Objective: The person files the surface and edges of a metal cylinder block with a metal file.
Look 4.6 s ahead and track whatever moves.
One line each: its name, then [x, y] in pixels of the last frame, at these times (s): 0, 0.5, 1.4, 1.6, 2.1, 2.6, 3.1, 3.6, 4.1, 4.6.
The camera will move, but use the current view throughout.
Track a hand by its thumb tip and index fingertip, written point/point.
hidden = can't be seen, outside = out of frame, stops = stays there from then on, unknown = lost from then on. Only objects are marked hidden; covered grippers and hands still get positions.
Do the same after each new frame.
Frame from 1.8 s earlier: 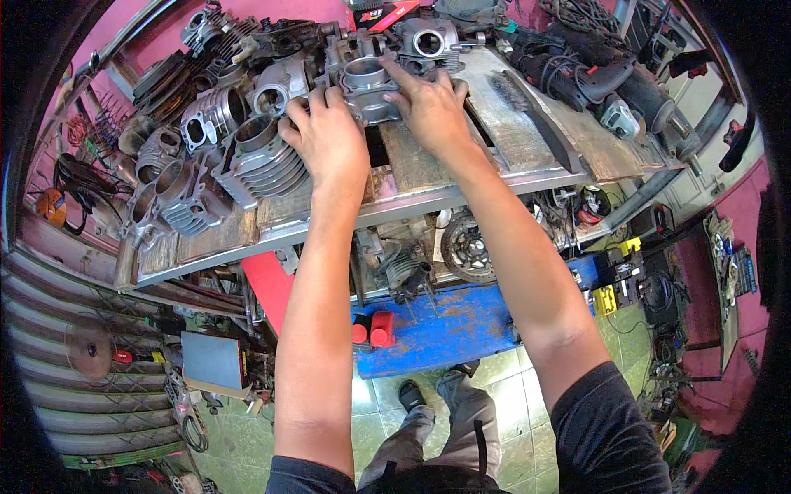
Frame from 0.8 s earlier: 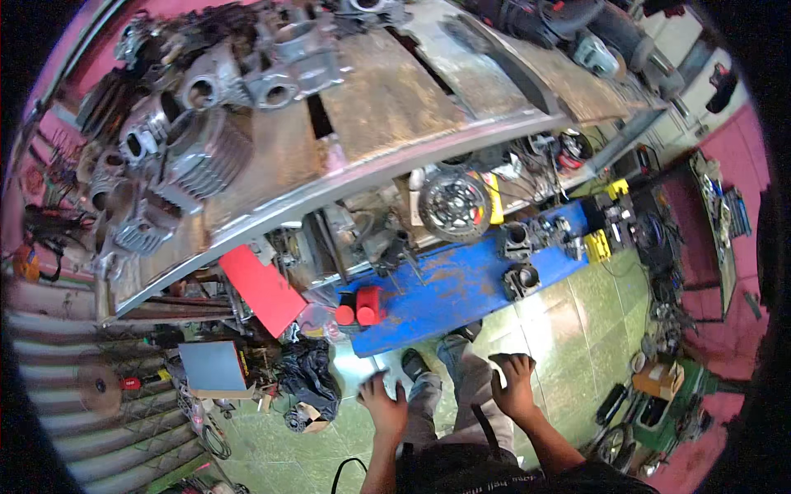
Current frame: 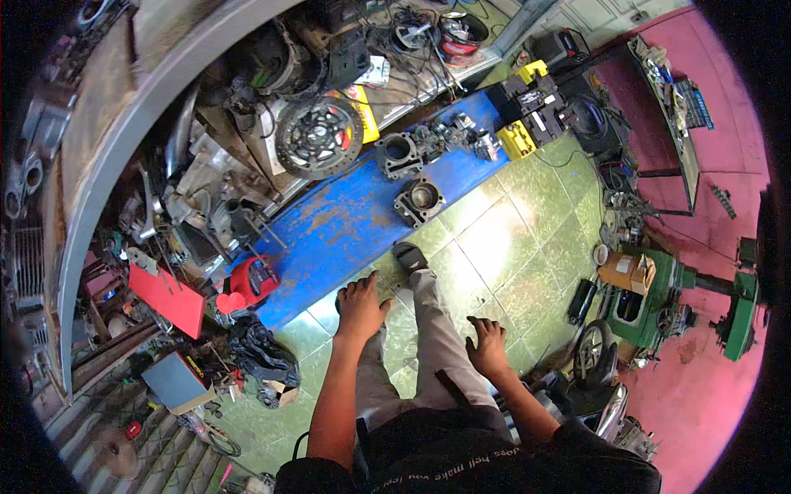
finned metal cylinder block: [419, 203] [419, 203] [417, 220] [417, 227] [323, 258] [116, 154] [100, 107] [122, 89] [117, 95] [114, 94]
long dark wire brush: outside outside outside outside outside outside outside outside [118, 4] [118, 12]
left hand: [389, 302]/[372, 270] [424, 255]/[384, 218] [417, 257]/[381, 219] [420, 269]/[373, 225] [340, 307]/[234, 231] [158, 235]/[74, 177] [126, 155]/[67, 142] [142, 129]/[83, 128] [151, 136]/[81, 136] [149, 136]/[76, 141]
right hand: [468, 341]/[469, 317] [446, 236]/[441, 199] [435, 238]/[433, 201] [440, 252]/[436, 202] [369, 300]/[382, 189] [142, 179]/[120, 51] [129, 98]/[125, 29] [251, 4]/outside [204, 30]/outside [191, 58]/outside

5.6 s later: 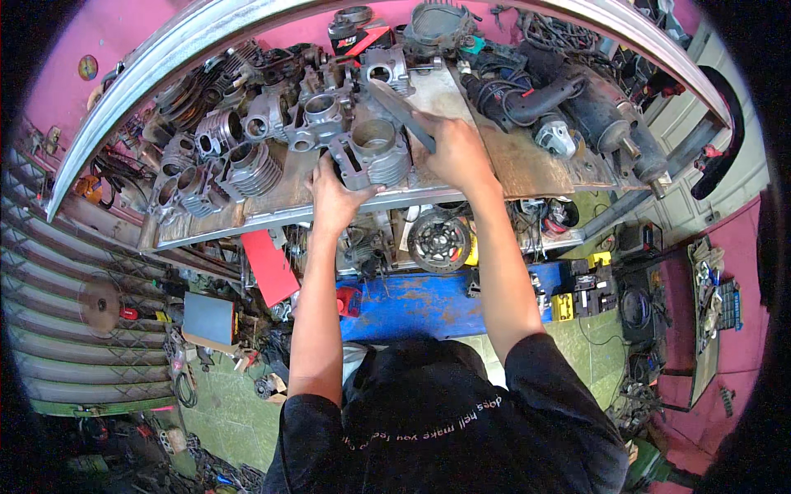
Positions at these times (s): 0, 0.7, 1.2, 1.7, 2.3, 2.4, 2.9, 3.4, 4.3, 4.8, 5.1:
finned metal cylinder block: [371, 153] [373, 157] [376, 151] [377, 159] [383, 158] [384, 156] [386, 157] stops
long dark wire brush: [404, 116] [402, 122] [411, 133] [460, 169] [415, 172] [410, 157] [412, 167] [417, 176] [420, 150] [417, 142] [420, 162]
left hand: [379, 192]/[330, 152] [379, 194]/[331, 155] [385, 192]/[335, 154] [401, 199]/[335, 166] [385, 190]/[348, 124] [390, 188]/[362, 122] [396, 186]/[368, 128] stops
right hand: [437, 153]/[418, 113] [445, 158]/[415, 121] [431, 181]/[426, 138] [461, 231]/[479, 177] [426, 234]/[433, 176] [420, 213]/[424, 157] [437, 229]/[427, 175] [441, 251]/[428, 193] [441, 200]/[432, 152] [435, 198]/[429, 145] [439, 224]/[438, 165]

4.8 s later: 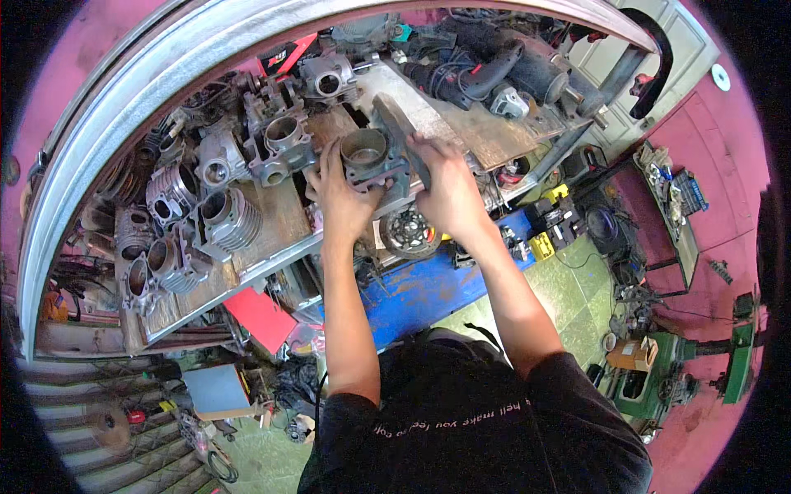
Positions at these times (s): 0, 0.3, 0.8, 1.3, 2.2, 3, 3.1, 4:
long dark wire brush: [402, 141] [413, 159] [408, 156] [421, 176] [488, 186] [382, 141] [372, 128] [398, 185]
left hand: [384, 187]/[341, 139] [385, 190]/[339, 140] [382, 189]/[338, 140] [382, 190]/[340, 142] [388, 171]/[323, 157] [378, 194]/[335, 141] [378, 194]/[334, 144] [379, 194]/[327, 153]
right hand: [431, 189]/[412, 141] [444, 212]/[429, 158] [438, 221]/[421, 170] [453, 248]/[438, 193] [500, 246]/[508, 202] [411, 193]/[403, 155] [405, 174]/[393, 139] [422, 248]/[408, 202]

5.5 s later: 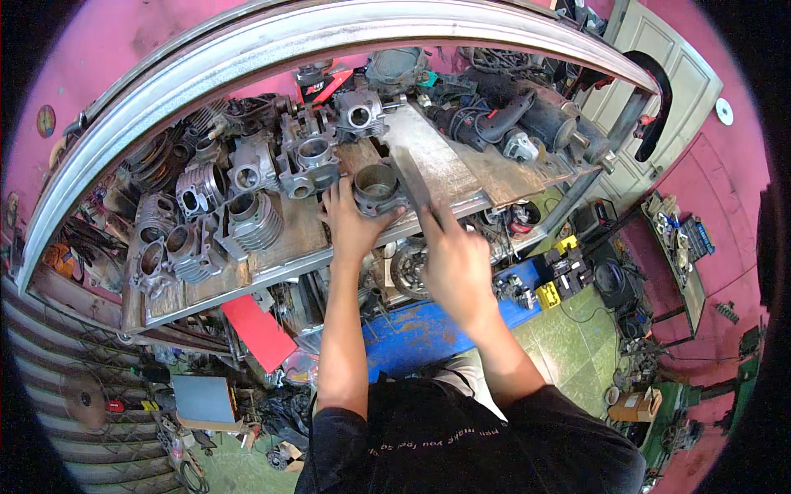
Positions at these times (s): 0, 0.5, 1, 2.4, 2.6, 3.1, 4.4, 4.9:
long dark wire brush: [417, 189] [405, 166] [407, 157] [480, 236] [466, 232] [427, 212] [430, 207] [421, 200]
left hand: [401, 212]/[353, 177] [400, 214]/[356, 177] [404, 214]/[360, 174] [410, 204]/[353, 183] [406, 199]/[347, 190] [388, 225]/[357, 166] stops
right hand: [439, 253]/[427, 211] [437, 210]/[422, 175] [437, 202]/[424, 167] [498, 293]/[502, 252] [489, 286]/[492, 245] [435, 270]/[441, 223] [449, 266]/[444, 220] [438, 269]/[432, 222]

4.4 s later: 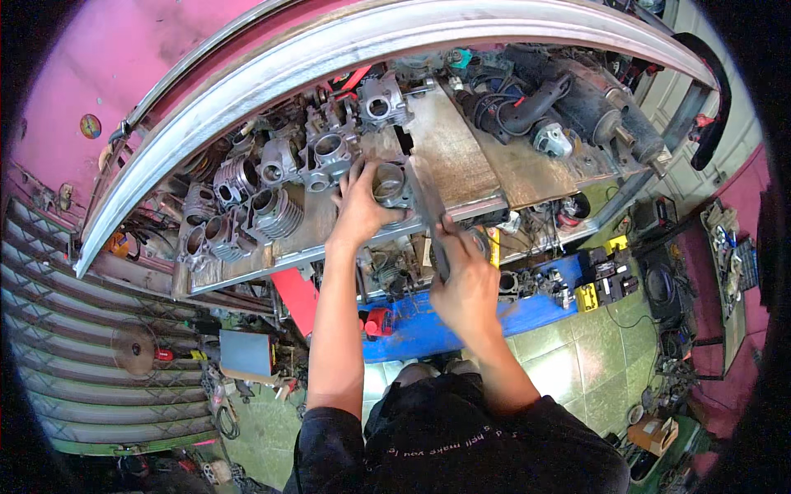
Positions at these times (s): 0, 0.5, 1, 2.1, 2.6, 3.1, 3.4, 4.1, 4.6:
long dark wire brush: [430, 210] [422, 202] [421, 204] [420, 176] [418, 157] [422, 154] [417, 196] [422, 197] [441, 223]
left hand: [406, 219]/[381, 161] [402, 221]/[376, 161] [406, 216]/[379, 156] [406, 213]/[377, 162] [402, 208]/[362, 156] [407, 208]/[361, 154] [403, 210]/[361, 159] stops
right hand: [445, 271]/[442, 225] [435, 271]/[429, 226] [436, 261]/[431, 218] [436, 231]/[428, 192] [437, 210]/[427, 172] [438, 204]/[429, 167] [437, 262]/[424, 226] [439, 251]/[429, 213] [459, 271]/[452, 233]

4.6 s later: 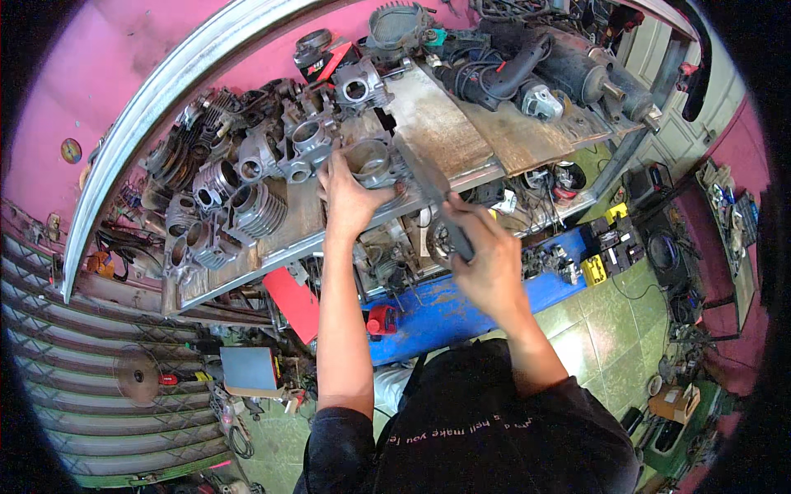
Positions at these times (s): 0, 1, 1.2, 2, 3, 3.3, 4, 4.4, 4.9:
finned metal cylinder block: [372, 165] [375, 163] [361, 170] [320, 191] [321, 194] [326, 184] [334, 189] [341, 183] [359, 173]
long dark wire brush: [436, 195] [505, 164] [506, 159] [474, 168] [430, 204] [400, 210] [310, 180] [346, 213] [363, 199]
left hand: [394, 194]/[346, 148] [380, 209]/[350, 154] [378, 200]/[327, 157] [355, 203]/[297, 211] [357, 227]/[294, 192] [361, 210]/[299, 186] [366, 212]/[312, 183] [370, 211]/[317, 177] [387, 199]/[332, 168]
right hand: [462, 246]/[449, 204] [522, 214]/[526, 171] [523, 212]/[528, 168] [501, 218]/[496, 177] [469, 253]/[461, 215] [449, 254]/[435, 212] [368, 236]/[332, 199] [393, 277]/[364, 232] [414, 269]/[379, 220]

